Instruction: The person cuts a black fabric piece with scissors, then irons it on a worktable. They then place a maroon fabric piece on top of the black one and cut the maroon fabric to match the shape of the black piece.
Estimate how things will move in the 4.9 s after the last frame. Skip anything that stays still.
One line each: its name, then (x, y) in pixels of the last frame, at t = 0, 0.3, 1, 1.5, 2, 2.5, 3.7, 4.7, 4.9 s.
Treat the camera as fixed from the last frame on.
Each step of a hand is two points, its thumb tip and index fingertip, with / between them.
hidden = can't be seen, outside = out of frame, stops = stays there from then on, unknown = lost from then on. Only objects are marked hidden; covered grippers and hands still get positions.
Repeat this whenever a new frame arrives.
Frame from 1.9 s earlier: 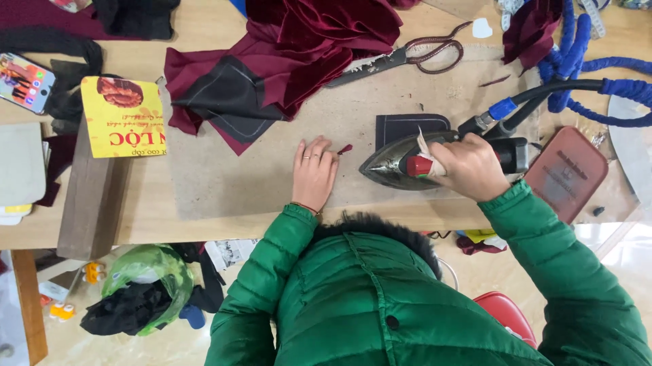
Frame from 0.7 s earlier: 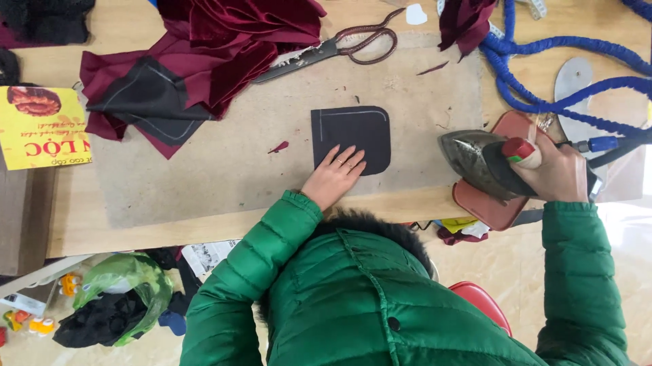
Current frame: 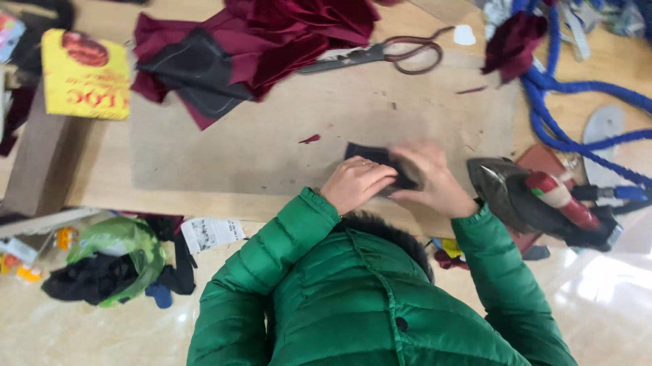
large tailor's scissors: (379, 53) (379, 53) (379, 53) (379, 53) (379, 53) (379, 53) (379, 53) (390, 50) (393, 51)
rounded maroon velvet piece with black backing: (382, 168) (366, 164) (421, 157) (403, 160) (349, 141) (201, 151) (180, 151) stops
chalk-marked black piece on maroon backing: (196, 73) (196, 73) (311, 87) (319, 118) (309, 120) (309, 120) (295, 159) (281, 163) (284, 164)
large maroon velvet fabric: (270, 39) (270, 39) (271, 47) (271, 46) (272, 47) (272, 47) (280, 62) (271, 70) (271, 70)
left hand: (391, 176)/(393, 172) (245, 127)/(237, 107) (322, 97)/(327, 99) (343, 147)/(328, 130) (325, 136)/(331, 131) (171, 160)/(175, 147) (238, 143)/(234, 135) (341, 185)/(324, 157) (364, 203)/(346, 179)
right hand: (390, 198)/(392, 153) (380, 157)/(378, 158) (440, 145)/(419, 141) (430, 155)/(415, 134) (404, 131)/(379, 128) (348, 123)/(343, 114) (329, 143)/(338, 106) (427, 56)/(411, 28) (436, 55)/(435, 46)

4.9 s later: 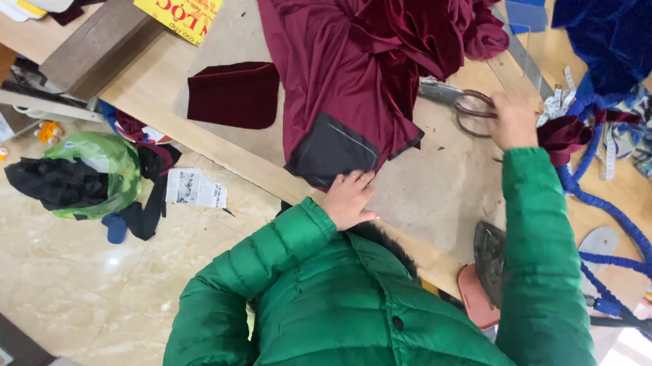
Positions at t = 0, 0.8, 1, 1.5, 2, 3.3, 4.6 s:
large tailor's scissors: (454, 98) (488, 195) (444, 201) (441, 213) (438, 204) (402, 157) (401, 163)
left hand: (376, 218)/(370, 189) (371, 193)/(373, 150) (366, 198)/(373, 161) (377, 195)/(377, 154) (369, 193)/(376, 156) (347, 175)/(331, 131) (316, 150)/(295, 115)
right hand: (492, 118)/(496, 109) (487, 212)/(467, 196) (472, 222)/(434, 201) (454, 224)/(434, 204) (446, 212)/(432, 198) (410, 166)/(394, 153) (395, 176)/(399, 172)

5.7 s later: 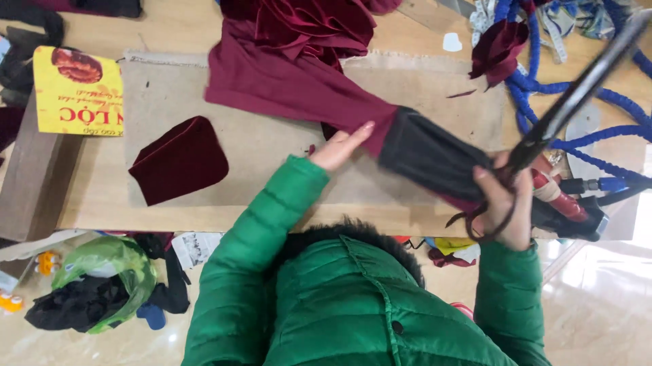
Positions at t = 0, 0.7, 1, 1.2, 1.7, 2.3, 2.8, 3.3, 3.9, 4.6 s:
large tailor's scissors: (522, 158) (468, 64) (458, 66) (448, 90) (443, 103) (437, 191) (400, 213) (394, 204) (387, 188) (385, 183)
chalk-marked black piece on maroon backing: (433, 158) (407, 79) (398, 90) (401, 106) (401, 112) (401, 128) stops
large maroon velvet fabric: (295, 61) (298, 32) (300, 40) (300, 46) (298, 52) (296, 62) (296, 71) stops
left hand: (386, 124)/(375, 132) (336, 80)/(314, 111) (313, 104)/(301, 105) (328, 145)/(321, 142) (324, 133)/(317, 132) (336, 164)/(324, 155) (340, 167)/(323, 145) stops
right hand: (474, 165)/(493, 162) (443, 76)/(454, 63) (440, 91)/(444, 75) (440, 110)/(444, 100) (435, 128)/(444, 111) (443, 211)/(434, 202) (413, 231)/(394, 222) (403, 212)/(381, 210) (395, 195)/(380, 201) (389, 190)/(378, 196)

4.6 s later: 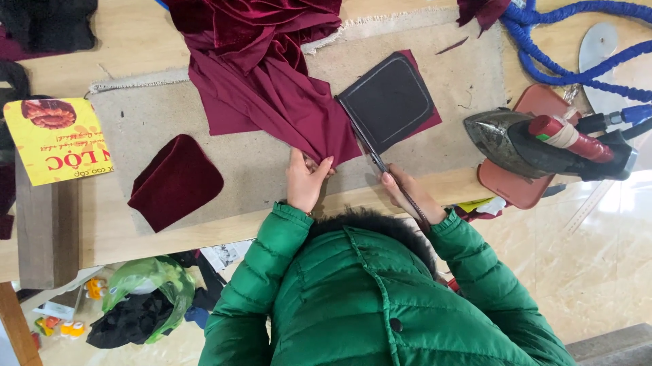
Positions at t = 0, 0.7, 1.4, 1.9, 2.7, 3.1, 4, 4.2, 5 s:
large tailor's scissors: (381, 166) (420, 154) (445, 172) (449, 177) (430, 217) (423, 231) (423, 105) (426, 73) (420, 61)
chalk-marked black piece on maroon backing: (388, 103) (388, 103) (391, 98) (361, 124) (357, 131) (353, 137) stops
large maroon velvet fabric: (265, 66) (254, 50) (248, 54) stops
left hand: (331, 158)/(309, 138) (209, 48)/(188, 46) (390, 62)/(381, 61) (392, 151)/(395, 151) (331, 160)/(322, 161) (359, 187)/(363, 160) (320, 125)/(311, 103) (324, 119)/(314, 96) (312, 140)/(298, 119)
right hand: (386, 173)/(376, 180) (430, 164)/(410, 168) (461, 185)/(432, 187) (462, 185)/(436, 187) (452, 230)/(418, 225) (444, 248)/(414, 240) (405, 128)/(427, 108) (413, 96)/(430, 65) (416, 90)/(430, 56)

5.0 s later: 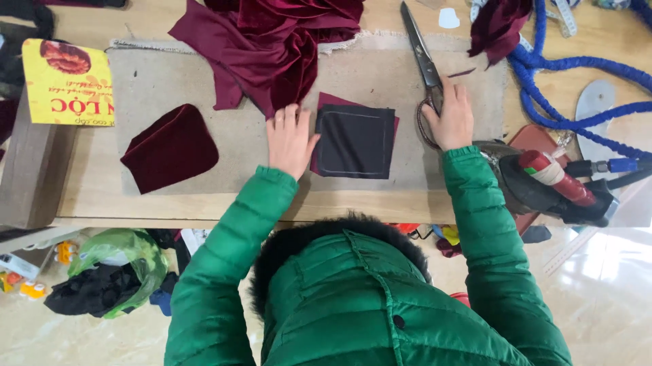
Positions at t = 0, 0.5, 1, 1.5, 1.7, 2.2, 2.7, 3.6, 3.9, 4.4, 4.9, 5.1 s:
rounded maroon velvet piece with black backing: (170, 149) (174, 148) (176, 146) (237, 143) (313, 169) (374, 168) (366, 138) (364, 120) (363, 120) (363, 122) stops
chalk-marked black piece on maroon backing: (354, 141) (354, 141) (354, 141) (358, 140) (365, 137) (359, 118) stops
left hand: (317, 135)/(308, 111) (160, 160)/(122, 169) (148, 166)/(141, 170) (208, 144)/(202, 143) (289, 152)/(281, 144) (367, 195)/(359, 169) (340, 138)/(331, 128) (338, 104)/(331, 85) (345, 158)/(347, 148) (345, 157)/(347, 154) (346, 157)/(348, 156) (348, 162)/(350, 159)
right hand: (424, 107)/(442, 77) (405, 127)/(419, 101) (382, 152)/(393, 126) (388, 132)/(397, 131) (403, 127)/(422, 108) (375, 158)/(381, 151) (408, 133)/(417, 121) (414, 103)/(416, 93) (388, 156)/(389, 146) (393, 158)/(392, 154) (393, 162)/(393, 160) (393, 162)/(395, 162)

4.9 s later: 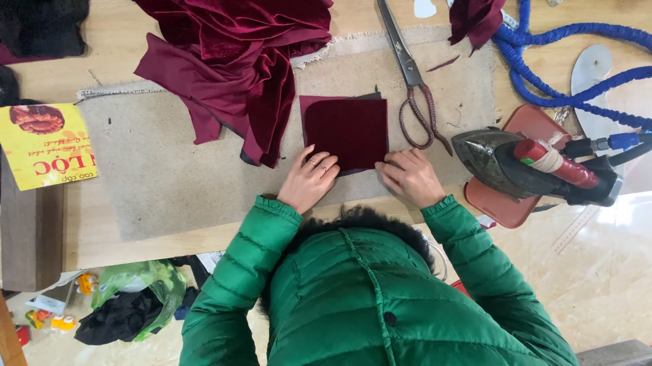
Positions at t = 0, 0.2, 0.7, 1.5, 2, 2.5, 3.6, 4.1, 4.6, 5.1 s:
left hand: (333, 171)/(335, 169) (336, 175)/(338, 172) (300, 154)/(291, 142) (350, 176)/(347, 155) (321, 155)/(305, 137) (324, 149)/(294, 121) (323, 101)/(319, 92) (322, 178)/(317, 164) (333, 189)/(330, 179) (322, 175)/(321, 169)
right hand: (381, 170)/(381, 168) (381, 170)/(383, 170) (405, 150)/(400, 137) (378, 148)/(379, 126) (371, 129)/(369, 112) (323, 126)/(323, 113) (370, 103)/(382, 78) (396, 111)/(401, 96) (362, 165)/(356, 149) (386, 155)/(379, 146)

